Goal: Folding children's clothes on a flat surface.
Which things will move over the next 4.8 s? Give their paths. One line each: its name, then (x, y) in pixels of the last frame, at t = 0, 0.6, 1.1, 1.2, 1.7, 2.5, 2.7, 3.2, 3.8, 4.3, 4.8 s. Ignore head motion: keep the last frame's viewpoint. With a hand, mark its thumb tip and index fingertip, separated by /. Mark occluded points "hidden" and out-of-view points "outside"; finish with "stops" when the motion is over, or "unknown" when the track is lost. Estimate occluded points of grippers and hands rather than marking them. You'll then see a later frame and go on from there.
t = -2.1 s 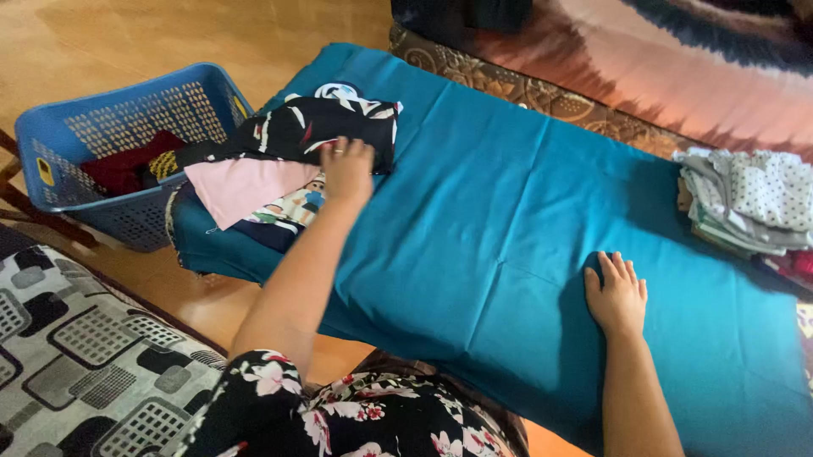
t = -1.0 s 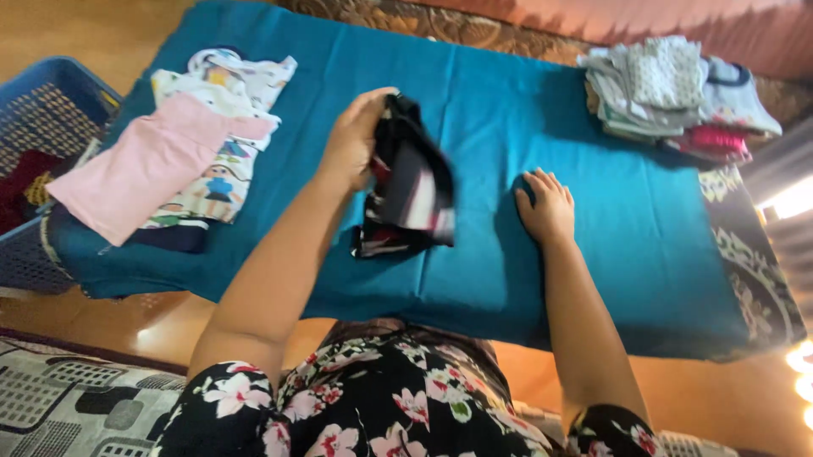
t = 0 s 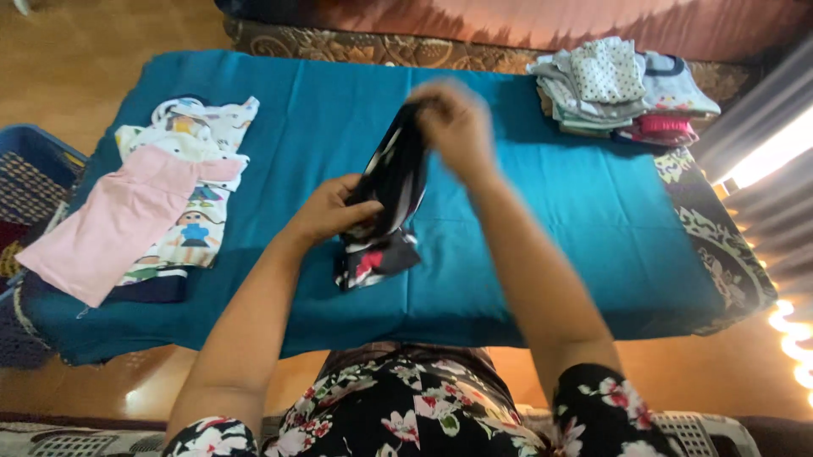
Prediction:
black child's dress with red and white streaks: (390, 190) (487, 120) (509, 115) (523, 131) (527, 127) (461, 214) (447, 217) (447, 217) (447, 217) (441, 222) (445, 192)
left hand: (375, 200)/(377, 191) (353, 142)/(358, 118) (470, 185)/(468, 159) (451, 204)/(450, 188) (372, 68)/(372, 55) (323, 235)/(330, 224) (305, 212)/(302, 194) (302, 217)/(296, 190) (310, 198)/(301, 181) (368, 173)/(350, 164) (367, 133)/(355, 129)
right hand: (422, 116)/(413, 99) outside (584, 0)/(574, 3) outside outside (603, 294)/(594, 285) (626, 210)/(628, 197) (644, 200)/(679, 194) (662, 202)/(681, 191) (524, 153)/(541, 144) (546, 116)/(561, 103)

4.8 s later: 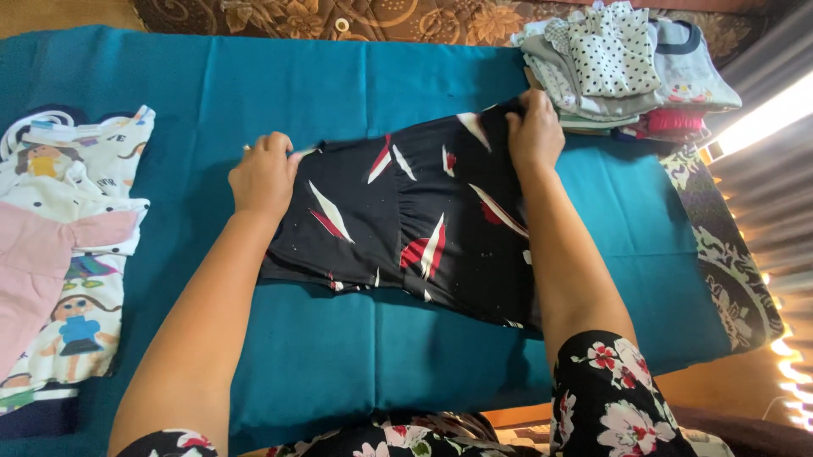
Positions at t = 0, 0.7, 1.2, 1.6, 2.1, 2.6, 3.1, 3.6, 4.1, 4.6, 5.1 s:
black child's dress with red and white streaks: (400, 216) (411, 207) (411, 207) (411, 207) (420, 224) (416, 242) stops
left hand: (299, 150)/(285, 146) (339, 232)/(314, 184) (360, 297)/(357, 246) (323, 274)/(327, 244) (269, 267)/(285, 260) (334, 230)/(335, 218) (358, 221)/(339, 178) (328, 210)/(299, 171) (370, 246)/(361, 206) (354, 241)/(335, 199) (325, 290)/(323, 249)
right hand: (511, 108)/(528, 91) (465, 182)/(489, 149) (399, 281)/(406, 239) (521, 257)/(541, 225) (578, 300)/(563, 289) (499, 239)/(489, 221) (429, 166)/(445, 132) (491, 161)/(517, 140) (391, 240)/(408, 198) (459, 232)/(483, 198) (544, 266)/(556, 236)

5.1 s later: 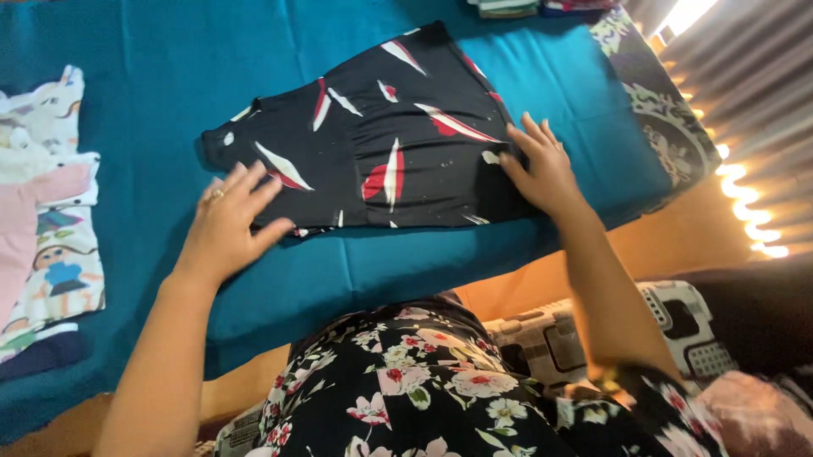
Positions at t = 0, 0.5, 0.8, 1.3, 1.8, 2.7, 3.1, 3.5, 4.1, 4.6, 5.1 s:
black child's dress with red and white streaks: (362, 146) (349, 151) (349, 138) (354, 132) (350, 133) (350, 133) (350, 133) (350, 133) (348, 136) (361, 151) (357, 152)
left hand: (285, 222)/(274, 180) (251, 232)/(252, 224) (243, 215)/(240, 212) (245, 184)/(238, 175) (344, 161)/(326, 123) (344, 162)/(322, 127) (300, 146)/(272, 117) (251, 133)/(220, 100) (244, 118)/(229, 110) (236, 169)/(239, 165) (296, 172)/(298, 149)
right hand: (501, 162)/(509, 131) (528, 204)/(523, 196) (530, 133)/(524, 125) (486, 102)/(491, 84) (362, 153)/(363, 112) (444, 107)/(454, 74) (467, 104)/(478, 72) (467, 56)/(474, 32) (450, 34)/(445, 27) (486, 122)/(489, 116) (437, 76)/(439, 74)

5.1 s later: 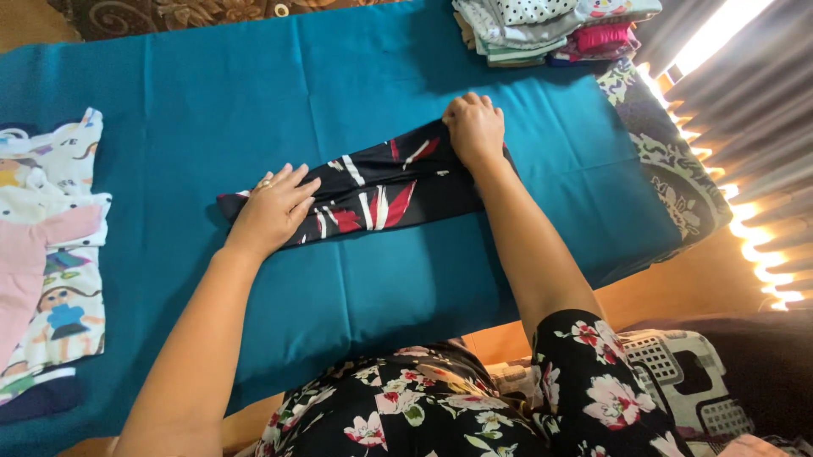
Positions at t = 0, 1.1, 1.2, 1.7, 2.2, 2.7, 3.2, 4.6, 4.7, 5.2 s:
black child's dress with red and white streaks: (371, 187) (370, 185) (370, 185) (370, 185) (370, 185) (373, 177) (335, 197) (289, 213) stops
left hand: (313, 204)/(317, 183) (351, 185)/(331, 153) (343, 190)/(324, 159) (267, 210)/(240, 176) (373, 184)/(359, 148) (372, 180)/(353, 145) (247, 158)/(308, 168) (332, 191)/(309, 161) (326, 193)/(303, 164) (298, 200)/(261, 168)
right hand: (448, 119)/(449, 118) (448, 136)/(473, 109) (451, 138)/(475, 111) (457, 139)/(480, 116) (430, 144)/(442, 114) (471, 146)/(491, 133) (323, 135)/(315, 108) (321, 194)/(314, 161) (324, 189)/(317, 160) (330, 185)/(330, 151)

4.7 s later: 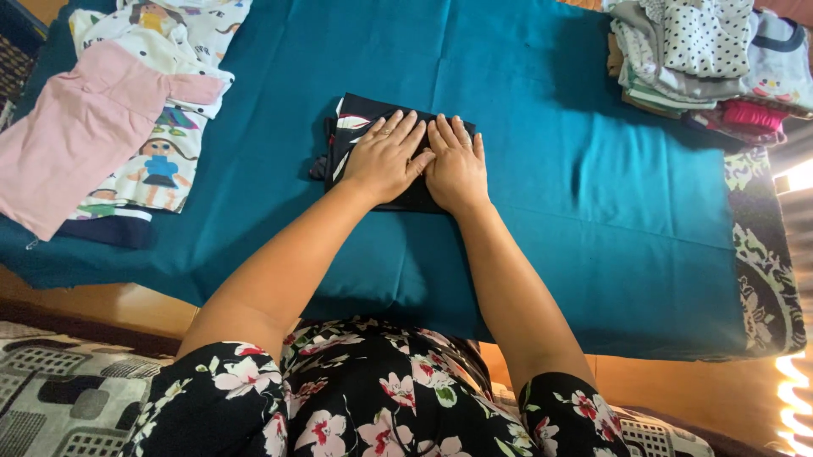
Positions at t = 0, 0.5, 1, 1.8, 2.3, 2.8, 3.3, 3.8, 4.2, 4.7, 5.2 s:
black child's dress with red and white streaks: (401, 155) (401, 155) (401, 155) (401, 155) (401, 155) (401, 155) (404, 149) (544, 66) (475, 165) stops
left hand: (430, 155)/(418, 119) (401, 150)/(379, 106) (403, 133)/(383, 100) (407, 136)/(398, 101) (373, 126)/(346, 85) (410, 153)/(392, 113) (401, 135)/(381, 104) (357, 94)/(355, 72) (362, 99)/(366, 58) (453, 198)/(443, 140) (438, 189)/(431, 141)
right hand: (427, 150)/(432, 121) (433, 149)/(446, 117) (445, 145)/(455, 114) (434, 154)/(456, 114) (440, 148)/(451, 113) (435, 158)/(444, 125) (445, 141)/(451, 137) (544, 36)/(556, 31) (387, 212)/(375, 183) (434, 164)/(435, 128) (467, 122)/(482, 94)

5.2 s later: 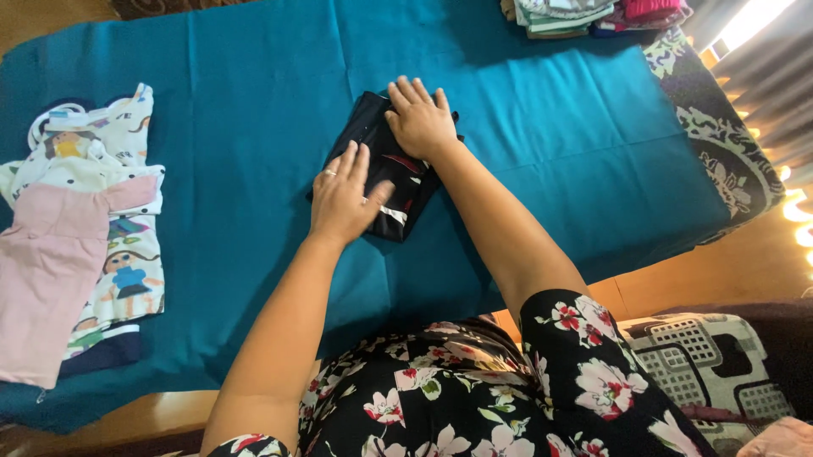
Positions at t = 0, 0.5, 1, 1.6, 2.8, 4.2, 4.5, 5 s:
black child's dress with red and white streaks: (391, 168) (392, 157) (390, 184) (390, 184) (390, 184) (394, 164) (362, 102) (378, 171)
left hand: (386, 188)/(360, 146) (336, 176)/(312, 128) (360, 214)/(351, 174) (391, 172)/(370, 141) (374, 196)/(344, 161) (324, 156)/(312, 135) (318, 149)/(308, 140) (336, 191)/(300, 158)
right hand: (388, 115)/(391, 83) (389, 221)/(371, 195) (427, 236)/(406, 220) (393, 169)/(399, 133) (425, 189)/(437, 150) (384, 203)/(372, 197) (352, 77)/(344, 65) (436, 129)/(430, 125)

